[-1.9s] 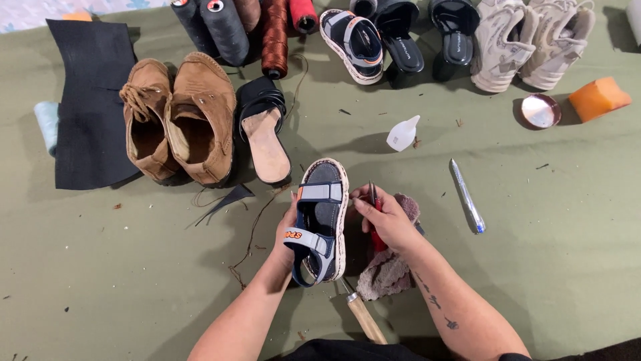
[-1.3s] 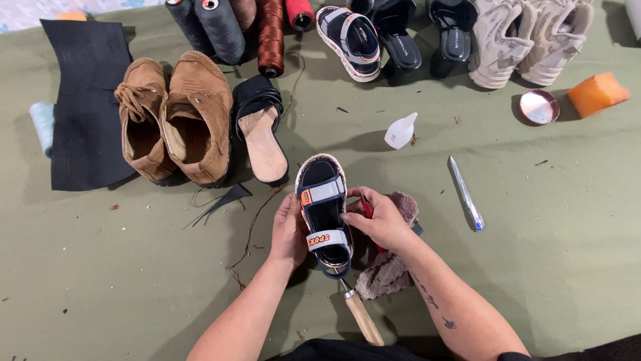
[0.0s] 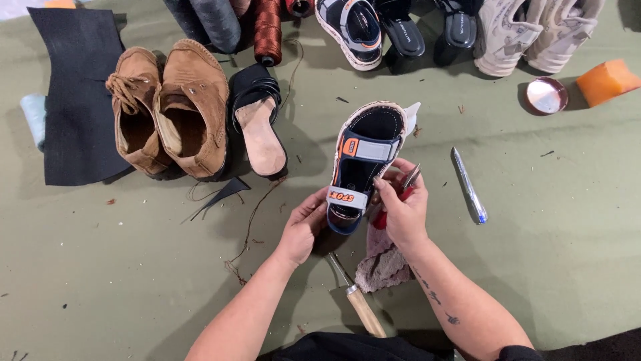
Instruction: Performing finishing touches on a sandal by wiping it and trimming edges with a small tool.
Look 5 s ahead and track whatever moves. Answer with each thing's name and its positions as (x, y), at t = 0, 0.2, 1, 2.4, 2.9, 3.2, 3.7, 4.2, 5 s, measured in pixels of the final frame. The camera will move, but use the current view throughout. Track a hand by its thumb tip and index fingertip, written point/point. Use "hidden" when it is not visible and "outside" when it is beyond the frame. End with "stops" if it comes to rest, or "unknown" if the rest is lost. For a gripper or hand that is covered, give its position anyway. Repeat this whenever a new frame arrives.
navy, grey and orange child's sandal: (363, 165) (362, 170) (360, 174) (334, 194) (321, 199) (276, 200) (315, 206) (319, 207) (326, 212)
red thread snips: (398, 195) (398, 198) (395, 202) (381, 208) (379, 208) (402, 193) (395, 196) (392, 197) (380, 204)
left hand: (326, 205)/(333, 188) (336, 216)/(333, 187) (331, 212)/(330, 190) (322, 233)/(339, 204) (313, 233)/(332, 199) (285, 223)/(288, 203) (316, 228)/(317, 221) (312, 218)/(317, 222) (314, 204)/(313, 229)
right hand: (377, 179)/(391, 160) (378, 182)/(393, 163) (376, 186)/(391, 166) (354, 199)/(360, 174) (360, 196)/(354, 178) (392, 173)/(382, 159) (381, 175)/(373, 164) (375, 180)/(370, 167) (349, 205)/(360, 167)

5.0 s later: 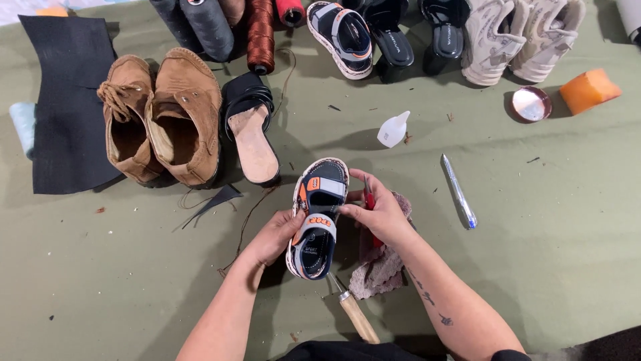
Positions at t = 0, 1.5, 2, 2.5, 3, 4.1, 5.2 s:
navy, grey and orange child's sandal: (317, 217) (342, 211) (353, 202) (353, 204) (350, 204) (350, 203) (338, 209)
red thread snips: (371, 208) (380, 195) (392, 187) (392, 188) (392, 188) (391, 188) (380, 200)
left hand: (305, 209)/(305, 234) (298, 204)/(302, 204) (303, 205)/(304, 217) (304, 205)/(305, 221) (306, 207)/(305, 219) (308, 208)/(306, 217) (327, 260)/(322, 194)
right hand: (340, 209)/(350, 172) (349, 196)/(363, 168) (363, 183)/(376, 163) (366, 184)/(376, 164) (360, 188)/(374, 167) (360, 187)/(373, 166) (354, 195)/(364, 176)

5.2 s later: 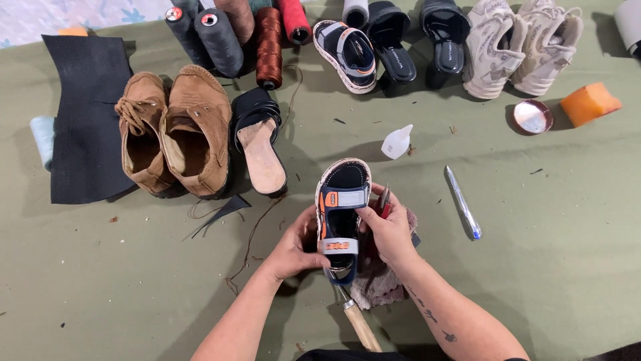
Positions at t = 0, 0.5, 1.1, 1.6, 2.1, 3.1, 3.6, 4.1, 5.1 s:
navy, grey and orange child's sandal: (342, 220) (318, 205) (318, 207) (299, 207) (280, 212) (336, 219) (350, 224) (349, 216) (340, 213)
red thread snips: (383, 211) (376, 222) (369, 222) (370, 223) (369, 223) (377, 218) (386, 209) (382, 221) (382, 217)
left hand: (330, 269)/(326, 205) (312, 229)/(309, 205) (313, 224)/(310, 205) (303, 215)/(309, 205) (261, 210)/(307, 203) (317, 229)/(316, 214) (342, 267)/(329, 229) (337, 248)/(333, 224) (327, 230)/(313, 224)
right hand: (357, 206)/(367, 187) (356, 205)/(361, 184) (339, 224)/(349, 193) (346, 214)/(352, 193) (348, 214)/(353, 194) (365, 208)/(367, 191) (371, 204)/(370, 194) (371, 194)/(373, 196) (370, 191)/(370, 191)

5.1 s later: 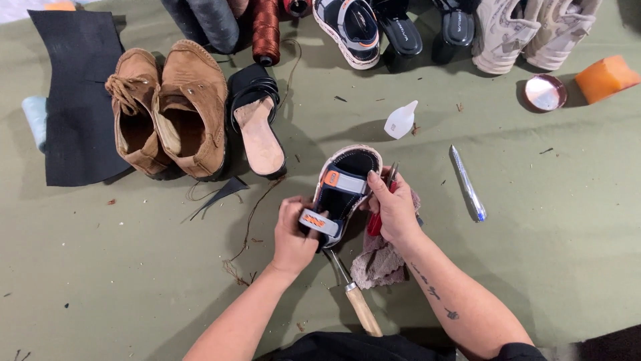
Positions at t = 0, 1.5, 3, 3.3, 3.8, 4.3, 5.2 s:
navy, grey and orange child's sandal: (340, 197) (334, 195) (321, 197) (322, 196) (326, 192) (337, 193) (330, 192)
red thread snips: (384, 201) (376, 212) (379, 209) stops
left hand: (326, 214)/(313, 208) (305, 207)/(289, 185) (304, 195)/(285, 187) (303, 195)/(285, 187) (282, 186)/(279, 204) (298, 205)/(290, 209) (283, 201)/(286, 204)

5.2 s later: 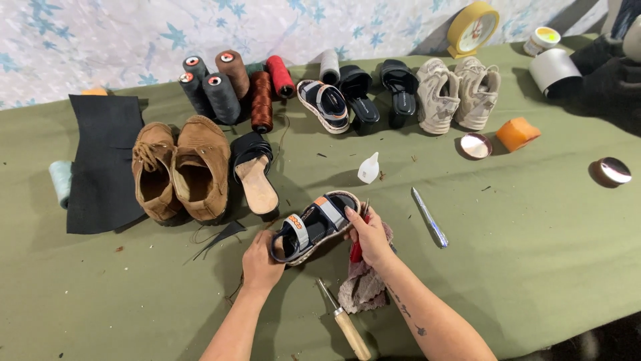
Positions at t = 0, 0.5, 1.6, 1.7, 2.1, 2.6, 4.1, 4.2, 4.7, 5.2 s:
navy, grey and orange child's sandal: (316, 227) (308, 236) (311, 242) (312, 242) (312, 242) (311, 239) (339, 227) (334, 226) (318, 227) (318, 227)
red thread snips: (360, 236) (361, 235) (363, 236) (363, 236) (362, 238) (360, 243) (341, 245) (341, 245) (343, 248) (346, 249)
left hand: (276, 237)/(278, 242) (284, 248)/(279, 250) (283, 254)/(283, 250) (282, 254)/(284, 252) (283, 256)/(281, 252) (283, 257)/(286, 256) (273, 255)/(268, 258) (269, 255)/(266, 260) (265, 255)/(264, 257) (252, 257)/(235, 243)
right hand: (348, 209)/(350, 211) (351, 212)/(350, 209) (349, 211)/(352, 205) (350, 212)/(353, 206) (350, 215)/(353, 207) (347, 222)/(349, 212) (329, 248)/(330, 235) stops

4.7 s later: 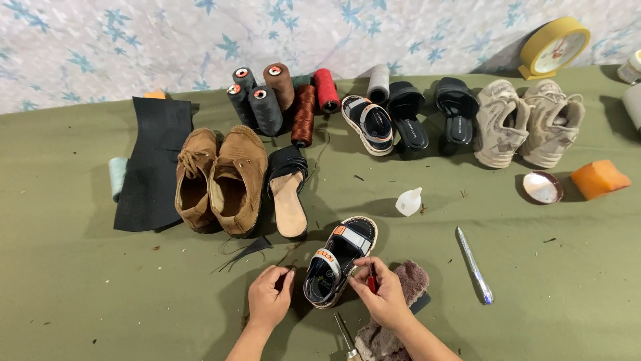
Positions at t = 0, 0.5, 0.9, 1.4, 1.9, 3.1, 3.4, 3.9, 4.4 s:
navy, grey and orange child's sandal: (368, 124) (368, 124) (368, 124) (373, 129) (349, 137) (351, 189) (359, 196) (378, 215) (358, 188)
red thread snips: (372, 281) (375, 282) (378, 280) (380, 282) (378, 280) (381, 283) (381, 283) (386, 283) (392, 284)
left hand: (291, 274)/(289, 276) (277, 275)/(262, 257) (340, 223)/(336, 203) (377, 140)/(371, 117) (345, 142)/(345, 146) (333, 253)/(320, 257) (339, 259)/(326, 263) (345, 257)/(343, 237) (332, 250)/(320, 262)
right hand: (353, 282)/(354, 266) (357, 284)/(358, 266) (361, 283)/(360, 266) (361, 284)/(361, 270) (359, 282)/(360, 268) (362, 281)/(362, 266) (363, 281)/(363, 266) (368, 282)/(372, 275) (379, 277)/(382, 259)

